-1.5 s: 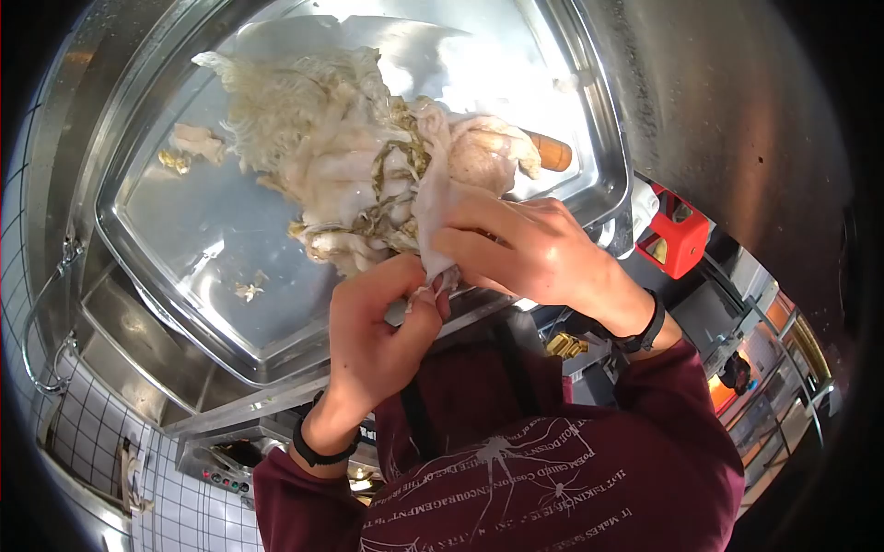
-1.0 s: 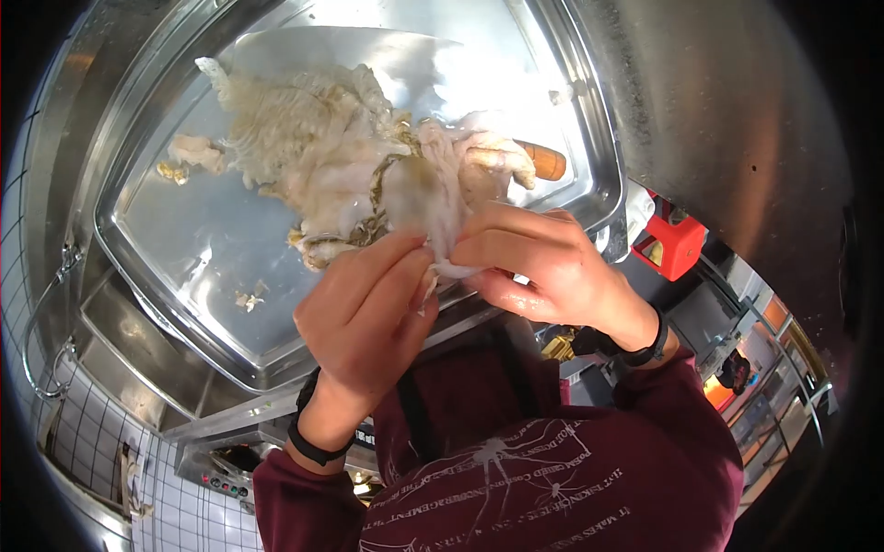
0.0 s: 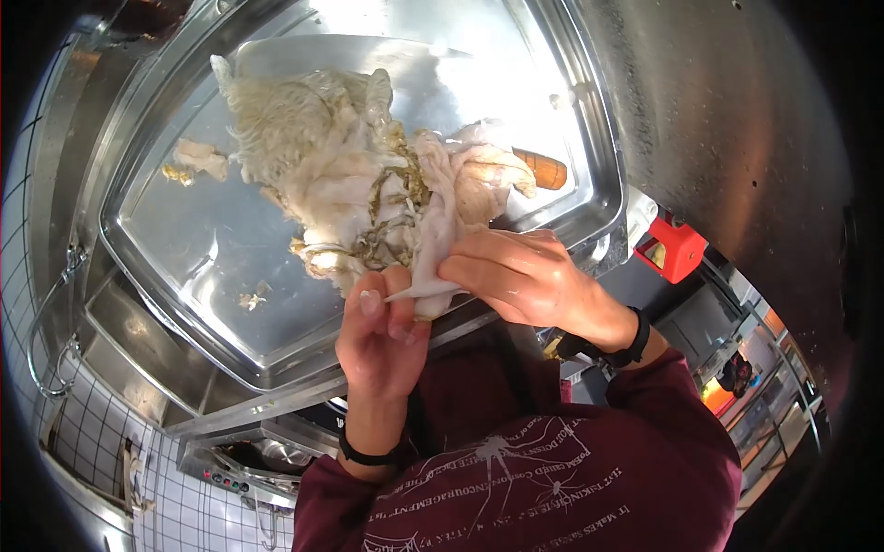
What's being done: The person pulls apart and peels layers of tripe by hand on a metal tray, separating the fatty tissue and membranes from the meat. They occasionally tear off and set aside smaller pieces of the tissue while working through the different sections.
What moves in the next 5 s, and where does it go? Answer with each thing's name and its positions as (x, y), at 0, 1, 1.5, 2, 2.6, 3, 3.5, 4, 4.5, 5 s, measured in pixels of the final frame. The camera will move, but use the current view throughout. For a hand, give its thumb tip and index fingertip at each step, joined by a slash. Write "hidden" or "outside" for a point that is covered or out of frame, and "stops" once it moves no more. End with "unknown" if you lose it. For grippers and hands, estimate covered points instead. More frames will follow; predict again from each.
pale tripe with fatty membrane: (380, 186) (368, 175) (392, 186) (365, 200) (379, 210) (380, 212) (339, 206) (319, 209) (305, 200) (311, 198)
left hand: (358, 285)/(372, 314) (446, 241)/(431, 218) (462, 248)/(450, 248) (384, 269)/(377, 274) (317, 133)/(326, 130) (323, 119)/(357, 123) (268, 154)/(301, 167) (259, 145)/(289, 196) (256, 150)/(277, 198) (253, 88)/(266, 99)
right hand: (469, 279)/(453, 268) (508, 241)/(496, 229) (554, 195)/(533, 189) (491, 189)/(469, 146) (409, 127)/(408, 121) (353, 139)/(385, 139) (381, 174)/(410, 182) (392, 248)/(427, 261) (473, 204)/(474, 236) (430, 38)/(469, 79)

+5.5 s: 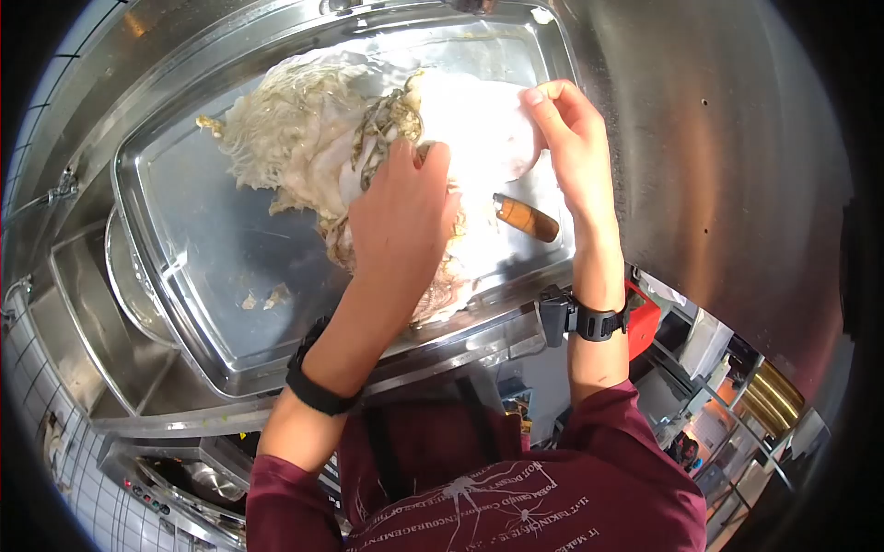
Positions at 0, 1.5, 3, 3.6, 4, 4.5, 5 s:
pale tripe with fatty membrane: (380, 152) (444, 186) (451, 151) (412, 127) (464, 164) (477, 180) (454, 140)
left hand: (449, 200)/(438, 165) (439, 123)/(461, 98) (501, 146)/(498, 104) (510, 169)/(506, 144) (489, 129)/(485, 129) (517, 129)/(509, 139) (509, 220)/(498, 244)
right hand: (531, 93)/(530, 111) (535, 124)/(531, 149) (527, 157)/(522, 138) (542, 143)/(531, 143) (555, 133)/(552, 140) (548, 144)/(547, 153) (571, 142)/(555, 177)

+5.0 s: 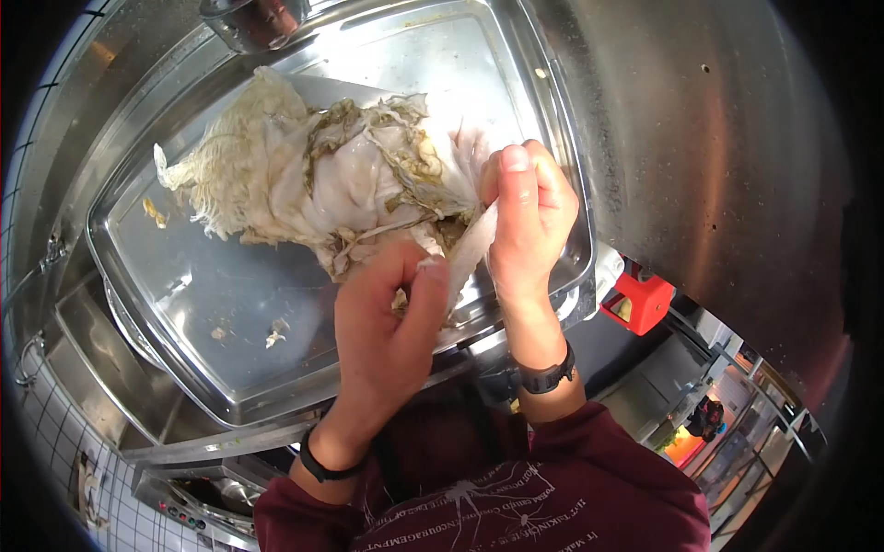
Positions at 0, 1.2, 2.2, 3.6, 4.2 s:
pale tripe with fatty membrane: (359, 179) (410, 196) (424, 189) (378, 203) (373, 200)
left hand: (436, 263)/(427, 292) (346, 218)/(335, 160) (455, 305)/(453, 295) (465, 333)/(443, 343) (415, 323)/(436, 304)
right hand: (512, 150)/(497, 195) (605, 292)/(611, 275) (554, 240)/(566, 207) (494, 315)/(488, 295) (447, 270)/(424, 269)

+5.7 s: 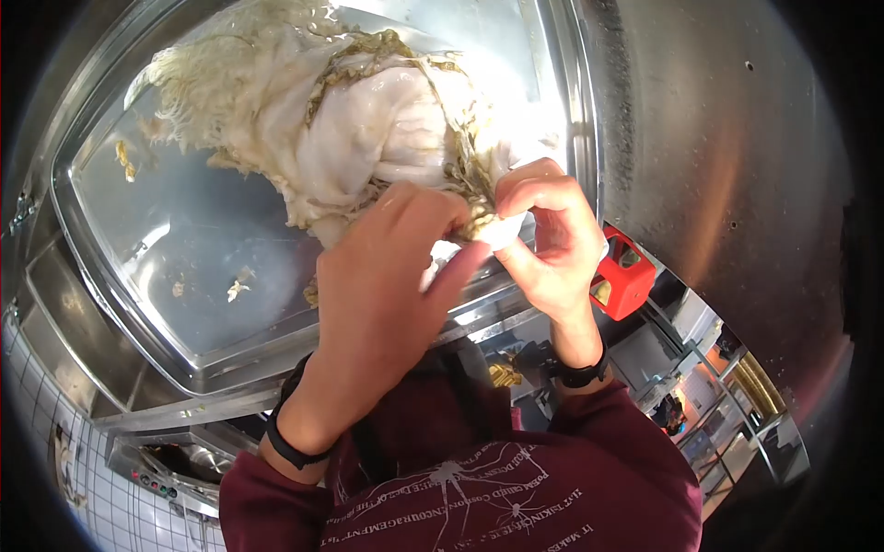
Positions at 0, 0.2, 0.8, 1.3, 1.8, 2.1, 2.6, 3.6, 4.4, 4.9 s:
pale tripe with fatty membrane: (362, 138) (371, 139) (384, 146) (394, 152) (393, 148) (392, 131) (403, 146) (412, 144) (414, 150) (402, 151)
left hand: (462, 243)/(457, 218) (472, 262)/(460, 248) (477, 298)/(464, 298) (477, 296)/(473, 295) (454, 312)/(447, 306) (447, 244)/(431, 200) (498, 266)/(484, 265) (305, 193)/(265, 153) (497, 234)/(474, 277) (467, 230)/(483, 260)
right hand: (482, 232)/(504, 214) (493, 234)/(519, 220) (573, 212)/(555, 205) (536, 201)/(491, 215) (555, 195)/(507, 193) (544, 211)/(496, 238) (554, 195)/(505, 190) (615, 143)/(566, 119) (565, 152)/(532, 190) (558, 152)/(525, 168)

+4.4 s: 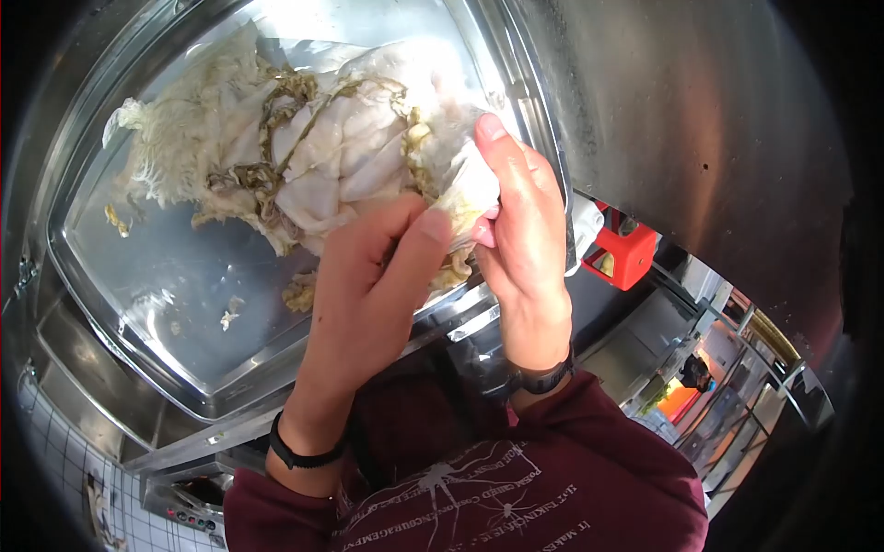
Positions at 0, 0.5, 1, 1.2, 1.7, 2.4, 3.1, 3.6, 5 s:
pale tripe with fatty membrane: (338, 155) (327, 159) (321, 163) (318, 163) (310, 164) (319, 141) (311, 121) (299, 125) (299, 147)
left hand: (435, 218)/(423, 264) (392, 219)/(425, 246) (371, 230)/(401, 266) (380, 244)/(418, 254) (421, 299)/(404, 329) (394, 245)/(378, 193) (388, 189)/(399, 168) (322, 152)/(351, 141) (303, 215)/(317, 217)
right hand: (488, 123)/(462, 168) (485, 125)/(454, 147) (484, 138)/(449, 141) (493, 136)/(458, 138) (481, 204)/(487, 121) (522, 115)/(448, 103) (464, 161)/(441, 141) (427, 181)/(431, 176) (477, 191)/(476, 150)

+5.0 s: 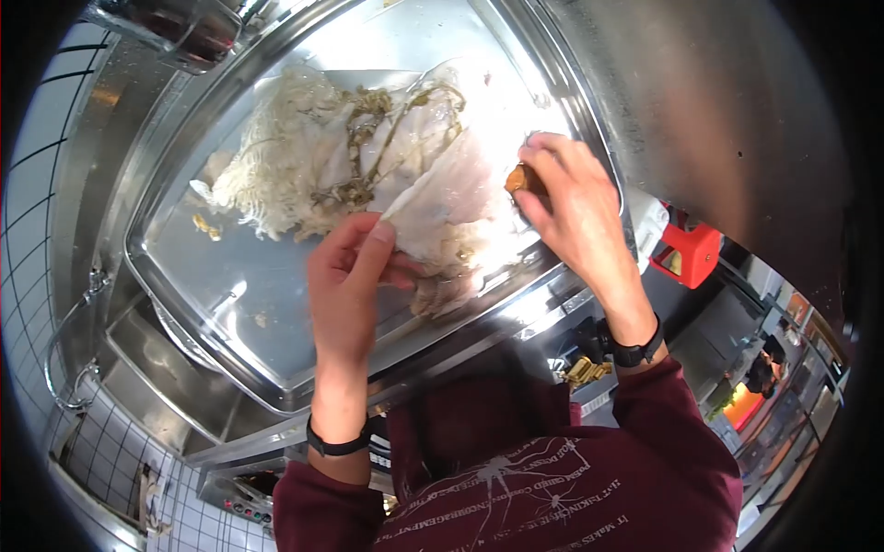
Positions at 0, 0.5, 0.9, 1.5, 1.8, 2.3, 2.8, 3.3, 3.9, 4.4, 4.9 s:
pale tripe with fatty membrane: (376, 166) (377, 170) (370, 176) (393, 180) (389, 174) (390, 173) (337, 224) outside (393, 374) (401, 278) (360, 289)
left hand: (385, 223)/(397, 225) (425, 251)/(419, 251) (443, 254)/(428, 267) (458, 238)/(483, 247) (442, 235)/(468, 241) (458, 242)/(442, 204) (494, 286)/(481, 244) outside (369, 474)/(325, 436) (354, 402)/(323, 380) (360, 399)/(295, 360)
right hand: (536, 195)/(531, 158) (464, 244)/(461, 230) (467, 246)/(475, 241) (524, 188)/(525, 218) (507, 180)/(516, 218) (546, 188)/(540, 202) (712, 320)/(715, 288) outside (442, 471)/(433, 465) (457, 408)/(464, 383) (415, 405)/(419, 379)

